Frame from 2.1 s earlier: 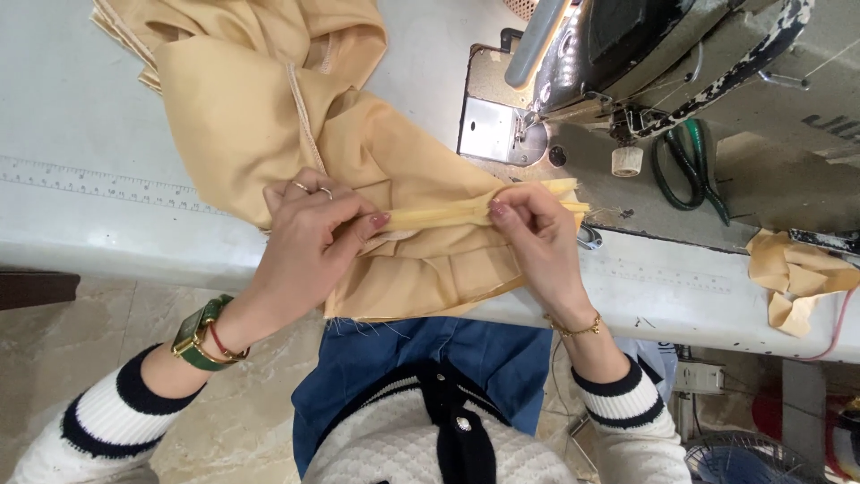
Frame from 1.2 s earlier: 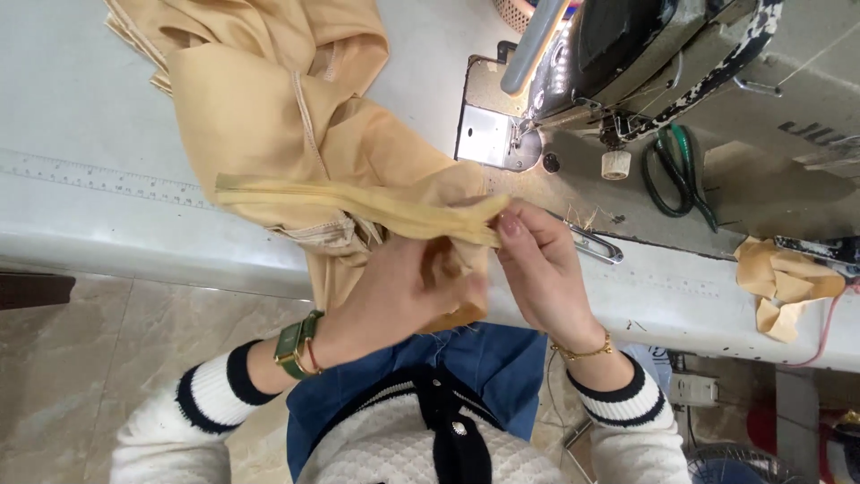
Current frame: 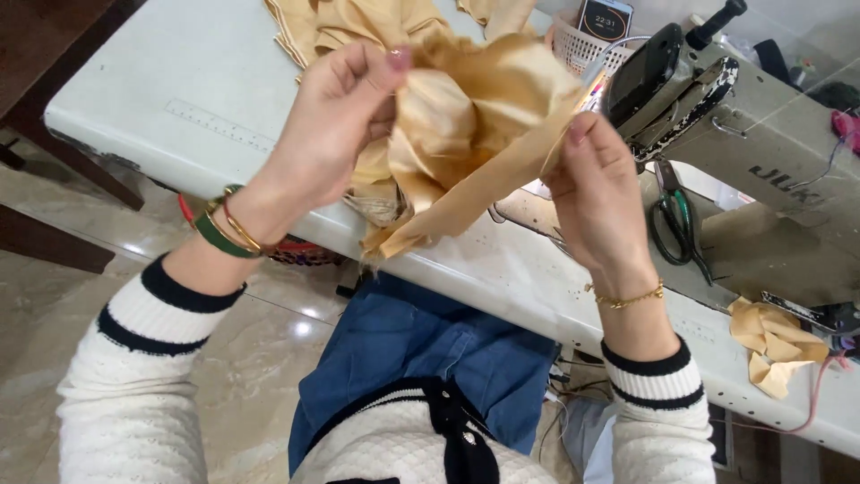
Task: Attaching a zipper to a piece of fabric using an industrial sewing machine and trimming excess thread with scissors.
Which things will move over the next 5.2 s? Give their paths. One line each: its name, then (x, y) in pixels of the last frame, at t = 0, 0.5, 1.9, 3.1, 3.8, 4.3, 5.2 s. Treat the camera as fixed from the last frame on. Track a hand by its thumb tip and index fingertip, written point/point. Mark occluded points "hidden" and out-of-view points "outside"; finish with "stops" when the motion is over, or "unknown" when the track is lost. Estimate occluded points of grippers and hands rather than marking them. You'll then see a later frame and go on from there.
golden satin garment with zipper: (443, 128) (435, 85) (381, 193) (381, 189) (380, 189) (381, 174) (383, 181)
left hand: (403, 56)/(379, 98) (356, 23)/(341, 29) (365, 250)/(374, 205) (347, 212)/(390, 210) (323, 231)/(374, 249) (357, 234)/(392, 226) (358, 205)/(418, 209)
right hand: (570, 132)/(571, 152) (575, 37)/(650, 33) (428, 312)/(425, 281) (424, 288)/(404, 238) (423, 231)/(425, 180) (416, 241)/(426, 179) (433, 286)/(427, 196)

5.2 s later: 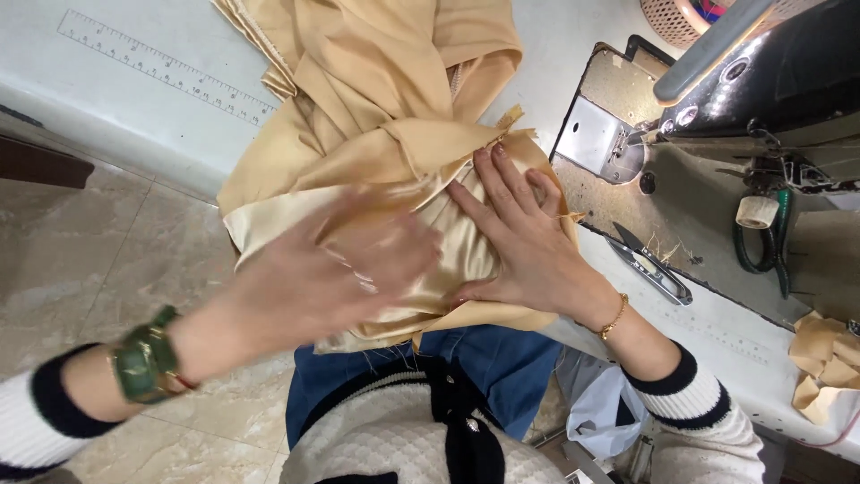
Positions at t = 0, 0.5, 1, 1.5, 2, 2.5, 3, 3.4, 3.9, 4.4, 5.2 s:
golden satin garment with zipper: (390, 168) (402, 147) (399, 196) (412, 184) (413, 169) (416, 92) (416, 88) (414, 78) (423, 160) (429, 162) (430, 161)
left hand: (352, 208)/(438, 232) (411, 275)/(420, 230) (492, 110)/(482, 110) (521, 154)/(515, 153) (517, 157)/(516, 163) (508, 177)/(491, 181) (511, 179)/(495, 180) (534, 146)/(536, 141) (540, 148)/(538, 158) (530, 149)/(522, 167) (532, 141)/(529, 148)
right hand: (449, 303)/(450, 184) (482, 253)/(468, 208) (500, 148)/(529, 109) (549, 138)/(544, 151) (522, 167)/(527, 146) (529, 156)/(527, 157) (540, 155)/(548, 135) (537, 162)/(532, 164) (544, 157)/(542, 161) (540, 169)/(537, 170) (533, 172)/(528, 167)

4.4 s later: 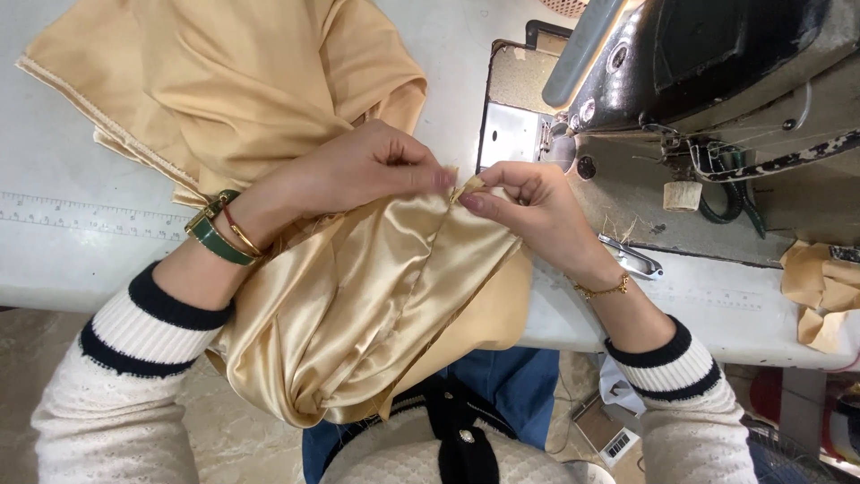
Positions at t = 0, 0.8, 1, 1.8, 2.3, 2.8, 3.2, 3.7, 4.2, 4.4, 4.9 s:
left hand: (445, 185)/(446, 202) (445, 176)/(448, 181) (449, 177)/(449, 184) (450, 167)/(452, 178) (446, 171)/(448, 179) (452, 209)/(453, 193) (445, 207)/(451, 204) (446, 200)/(453, 201) (442, 204)/(453, 206) (445, 207)/(453, 211) (443, 212)/(454, 213)
right hand: (463, 200)/(462, 201) (456, 206)/(452, 200) (464, 190)/(458, 200) (462, 198)/(454, 194) (438, 234)/(448, 208) (460, 198)/(452, 210) (466, 196)/(458, 210) (467, 201)/(459, 206) (465, 212)/(456, 215) (464, 211)/(455, 214) (457, 220)/(449, 222)

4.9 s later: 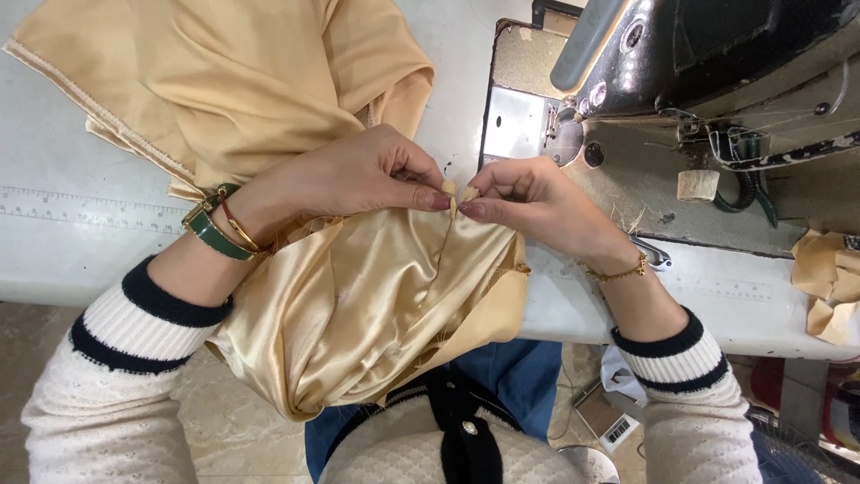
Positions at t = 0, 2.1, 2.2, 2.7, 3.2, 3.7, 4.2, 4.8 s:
golden satin garment with zipper: (352, 231) (350, 208) (350, 204) (328, 192) (329, 194) (328, 203) (323, 209) (327, 212)
left hand: (446, 203)/(457, 204) (389, 8)/outside (333, 56)/(442, 11) (389, 305)/(393, 234) (357, 253)/(403, 254) (373, 314)/(416, 260) (370, 328)/(412, 264) (364, 324)/(400, 262)
right hand: (460, 211)/(452, 213) (454, 269)/(429, 235) (492, 269)/(431, 235) (432, 292)/(448, 178) (441, 313)/(416, 270) (440, 312)/(421, 275) (437, 331)/(416, 253) (429, 333)/(401, 262)

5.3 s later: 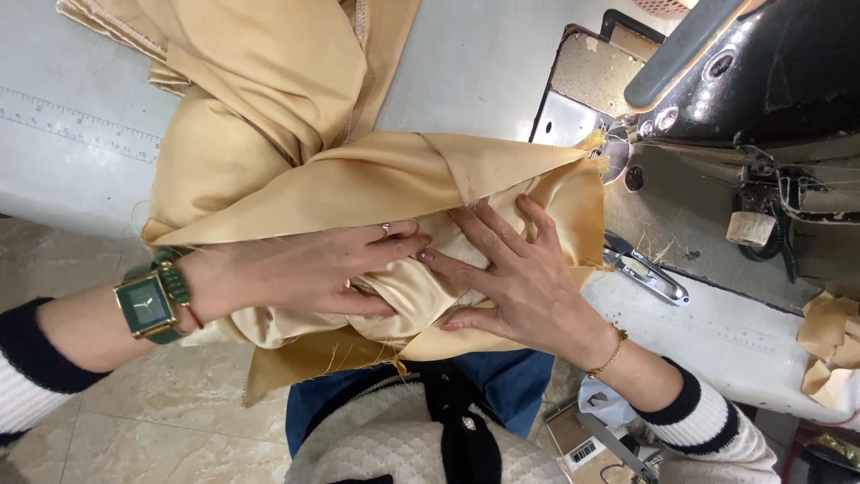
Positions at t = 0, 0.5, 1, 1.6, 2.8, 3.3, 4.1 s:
golden satin garment with zipper: (360, 188) (385, 177) (399, 135) (398, 146) (468, 125) (464, 124) (476, 111)
left hand: (394, 315)/(432, 243) (401, 238)/(429, 188) (408, 250)/(478, 188) (404, 273)/(404, 230) (462, 211)/(456, 194) (465, 239)/(499, 193) (501, 158)/(553, 141)
right hand: (440, 324)/(426, 253) (437, 297)/(432, 213) (420, 262)/(463, 187) (485, 156)/(488, 120) (515, 207)/(525, 148) (516, 208)/(509, 169) (501, 219)/(543, 161)

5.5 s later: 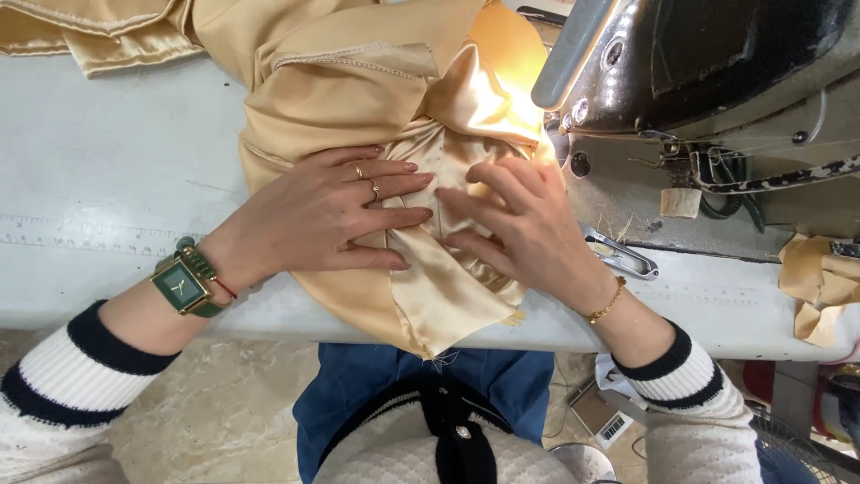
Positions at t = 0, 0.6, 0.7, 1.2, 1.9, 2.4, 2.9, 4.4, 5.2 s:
golden satin garment with zipper: (396, 141) (392, 141) (391, 141) (389, 140) (400, 150) (380, 167) (368, 163) (319, 151) (310, 183)
left hand: (407, 267)/(428, 214) (404, 279)/(435, 209) (405, 280)/(432, 206) (403, 277)/(431, 211) (390, 279)/(392, 211) (272, 229)/(287, 181) (230, 72)/(258, 4) (369, 332)/(349, 312) (347, 26)/outside
right hand: (447, 241)/(442, 198) (451, 231)/(448, 193) (448, 226)/(452, 198) (448, 226)/(457, 208) (464, 300)/(484, 252) (528, 312)/(507, 305) (572, 215)/(516, 200) (428, 338)/(423, 329) (490, 277)/(485, 272)

